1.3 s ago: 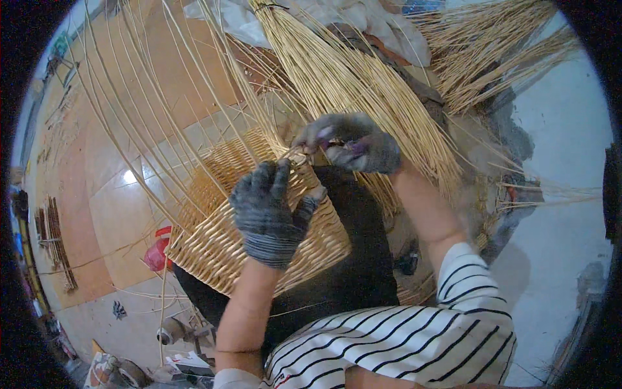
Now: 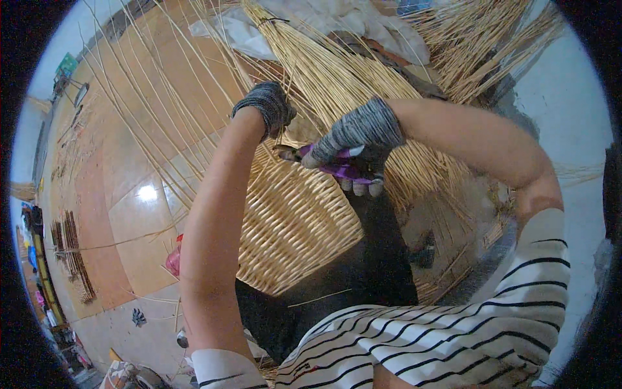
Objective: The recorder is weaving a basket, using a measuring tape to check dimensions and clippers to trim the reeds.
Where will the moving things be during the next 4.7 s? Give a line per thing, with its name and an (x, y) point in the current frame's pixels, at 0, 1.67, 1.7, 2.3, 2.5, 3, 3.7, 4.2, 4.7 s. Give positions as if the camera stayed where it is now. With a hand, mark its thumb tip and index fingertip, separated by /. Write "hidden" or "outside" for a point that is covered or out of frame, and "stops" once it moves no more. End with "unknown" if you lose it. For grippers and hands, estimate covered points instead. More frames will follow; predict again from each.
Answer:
woven wicker basket: (280, 216) (279, 216) (281, 215) (261, 220) (255, 253) (288, 221) (312, 200) (318, 199) (327, 194)
purple-handled clippers: (319, 159) (387, 164) (387, 163) (390, 164) (410, 166) (422, 156) (421, 174) (385, 146) (384, 132)
left hand: (291, 118)/(275, 118) (316, 184)/(286, 154) (319, 187)/(288, 156) (302, 145)/(277, 127) (230, 215)/(206, 199) (167, 237)/(166, 230) (354, 116)/(366, 91) (344, 134)/(348, 114) (346, 131)/(346, 129)
right hand: (305, 162)/(332, 180) (389, 181)/(363, 175) (390, 180)/(363, 174) (381, 178)/(374, 169) (393, 185)/(391, 179) (400, 177)/(402, 159) (420, 196)/(411, 172) (387, 168)/(392, 147) (374, 151)/(381, 127)

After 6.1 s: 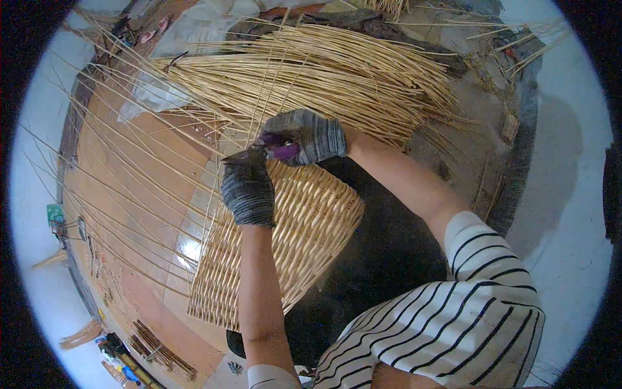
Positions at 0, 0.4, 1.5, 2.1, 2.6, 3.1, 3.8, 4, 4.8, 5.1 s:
woven wicker basket: (275, 233) (274, 237) (276, 248) (278, 244) (271, 254) (274, 249) (265, 253) (264, 248) (262, 255) (264, 254)
purple-handled clippers: (264, 150) (281, 152) (289, 159) (283, 179) (267, 196) (252, 221) (282, 229) (288, 223) (262, 240) (275, 236)
bunch of reed lengths: hidden hidden (213, 86) (180, 129) (155, 135) (134, 174) (146, 182) (91, 294) (186, 175) (207, 182)
left hand: (255, 155)/(251, 150) (263, 158)/(262, 149) (234, 154)/(240, 151) (192, 180)/(207, 167) (195, 185)/(210, 171) (167, 219)/(173, 202) (207, 211)/(202, 197) (80, 296)/(71, 279) (207, 213)/(198, 211) (213, 225)/(210, 207)
right hand: (280, 158)/(265, 143) (282, 160)/(268, 144) (315, 186)/(308, 137) (308, 191)/(301, 161) (290, 206)/(275, 176) (275, 227)/(265, 198) (301, 249)/(297, 216) (307, 242)/(303, 205) (284, 258)/(278, 222) (294, 257)/(290, 220)

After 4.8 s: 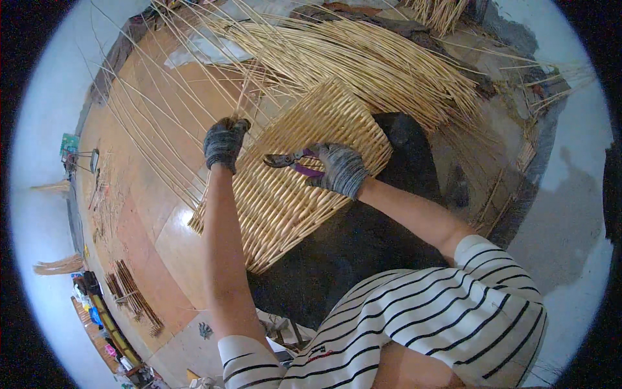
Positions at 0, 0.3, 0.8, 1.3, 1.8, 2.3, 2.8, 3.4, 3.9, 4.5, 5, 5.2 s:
woven wicker basket: (290, 175) (291, 177) (291, 178) (288, 180) (286, 181) (282, 183) (279, 187) (279, 185) (276, 190) (286, 172) (282, 195) (271, 194)
purple-handled clippers: (294, 160) (307, 162) (311, 163) (270, 152) (256, 174) (237, 203) (235, 192) (223, 205) (226, 191) (357, 103) (388, 105) (425, 125)
bunch of reed lengths: (243, 92) (256, 109) (259, 109) (240, 100) (181, 116) (196, 153) (154, 166) (131, 217) (177, 169) outside hidden hidden
left hand: (250, 128)/(240, 128) (247, 147)/(250, 133) (255, 146)/(246, 143) (236, 145)/(234, 144) (202, 145)/(211, 147) (206, 154)/(212, 154) (181, 182)/(190, 190) (154, 208)/(163, 210) (200, 206)/(205, 204) outside (225, 330)/(217, 325) (320, 139)/(298, 122)
right hand: (309, 183)/(313, 148) (318, 185)/(323, 151) (322, 187)/(328, 154) (287, 168)/(283, 143) (266, 189)/(264, 164) (252, 207)/(255, 188) (249, 206)/(245, 184) (236, 216)/(235, 194) (214, 188)/(237, 199) (356, 101)/(349, 111) (387, 115)/(377, 115) (422, 137)/(413, 133)

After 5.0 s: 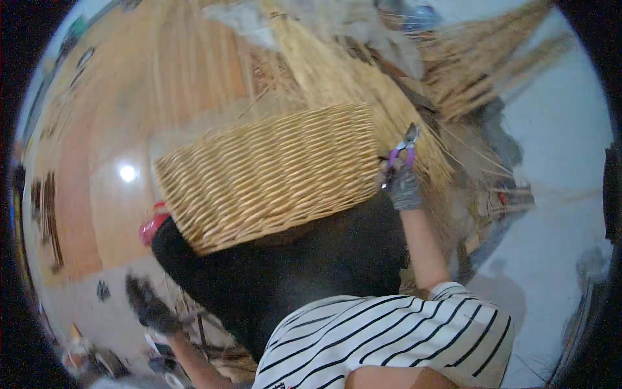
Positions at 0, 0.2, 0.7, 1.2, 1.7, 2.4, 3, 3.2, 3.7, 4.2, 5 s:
woven wicker basket: (272, 177) (275, 168) (311, 162) (310, 152) (304, 155) (323, 142) stops
purple-handled clippers: (404, 151) (424, 180) (446, 153) (390, 147) (390, 157) (360, 116) (363, 98) (357, 89) (359, 88) (356, 73) (378, 77)
left hand: (147, 288)/(140, 279) (346, 146)/(335, 122) (419, 129)/(400, 98) (238, 139)/(229, 122) (310, 83)/(322, 64) (328, 94)/(324, 90) (328, 92)/(324, 89) (326, 93)/(321, 89) (321, 89)/(316, 87) (324, 86)/(316, 86) (336, 114)/(332, 92)
right hand: (401, 157)/(390, 154) (419, 187)/(411, 181) (433, 160)/(431, 155) (377, 170)/(376, 159) (392, 179)/(390, 156) (362, 136)/(366, 116) (353, 118)/(357, 97) (350, 104)/(350, 85) (346, 100)/(351, 78) (358, 93)/(353, 78) (363, 100)/(357, 83)

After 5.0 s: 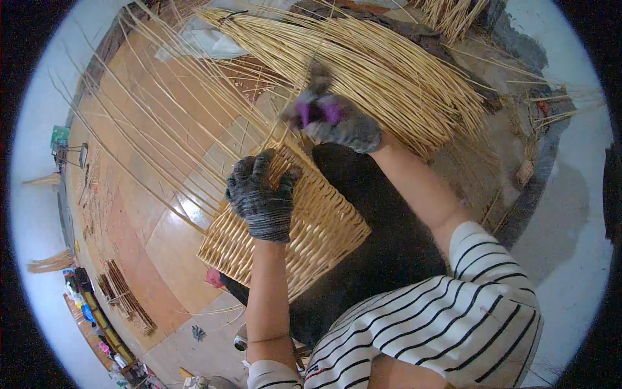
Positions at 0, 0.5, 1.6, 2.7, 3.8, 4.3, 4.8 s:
woven wicker basket: (286, 219) (285, 226) (281, 226) (281, 229) (275, 237) (264, 238) (266, 230)
purple-handled clippers: (315, 99) (368, 120) (325, 163) (297, 191) (256, 202) (230, 225) (310, 136)
small bunch of reed lengths: hidden hidden (279, 87) (127, 221) (218, 163) (180, 247) hidden
left hand: (290, 172)/(272, 155) (301, 166)/(274, 155) (278, 134)/(276, 131) (97, 211)/(102, 187) (219, 206)/(217, 200) (182, 250)/(183, 237) (212, 303)/(193, 299)
right hand: (309, 147)/(295, 121) (347, 152)/(346, 137) (348, 190)/(343, 138) (316, 207)/(311, 168) (281, 217)/(271, 176) (254, 236)/(239, 201) (323, 160)/(318, 134)

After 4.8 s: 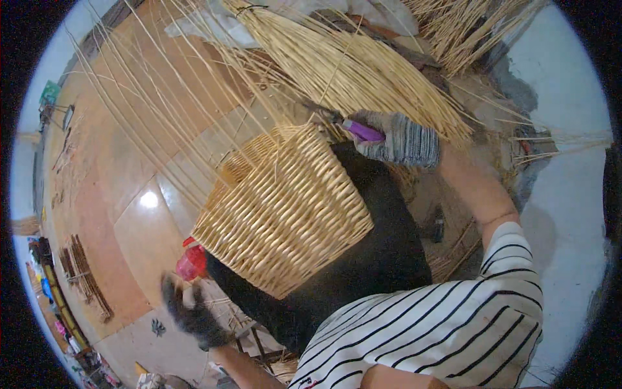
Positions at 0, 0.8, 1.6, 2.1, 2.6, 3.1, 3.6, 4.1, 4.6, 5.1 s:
woven wicker basket: (282, 209) (278, 175) (264, 172) (290, 208) (292, 217) (287, 212) (283, 208) (281, 208) (284, 211) (297, 207)
purple-handled clippers: (346, 124) (341, 109) (329, 107) (350, 146) (344, 142) (350, 130) (341, 124) (408, 175) (399, 156) (345, 126)
single long reed: (332, 74) (342, 70) (254, 49) (338, 57) (338, 63) (351, 68) (357, 79) (382, 53) (351, 56) (339, 63)
left hand: (197, 289)/(175, 282) (325, 117)/(323, 115) (281, 56)/(281, 56) (304, 146)/(303, 139) (301, 135)/(302, 127) (302, 137)/(303, 125) (302, 141)/(305, 128) (332, 134)/(324, 122) (323, 134)/(315, 131) (302, 141)/(306, 131)
right hand: (357, 147)/(350, 124) (377, 115)/(387, 112) (379, 117)/(376, 111) (336, 151)/(332, 135) (354, 157)/(359, 132) (379, 140)/(382, 116) (375, 122)/(381, 109) (401, 193)/(403, 169) (380, 178)/(383, 159) (318, 149)/(323, 129)

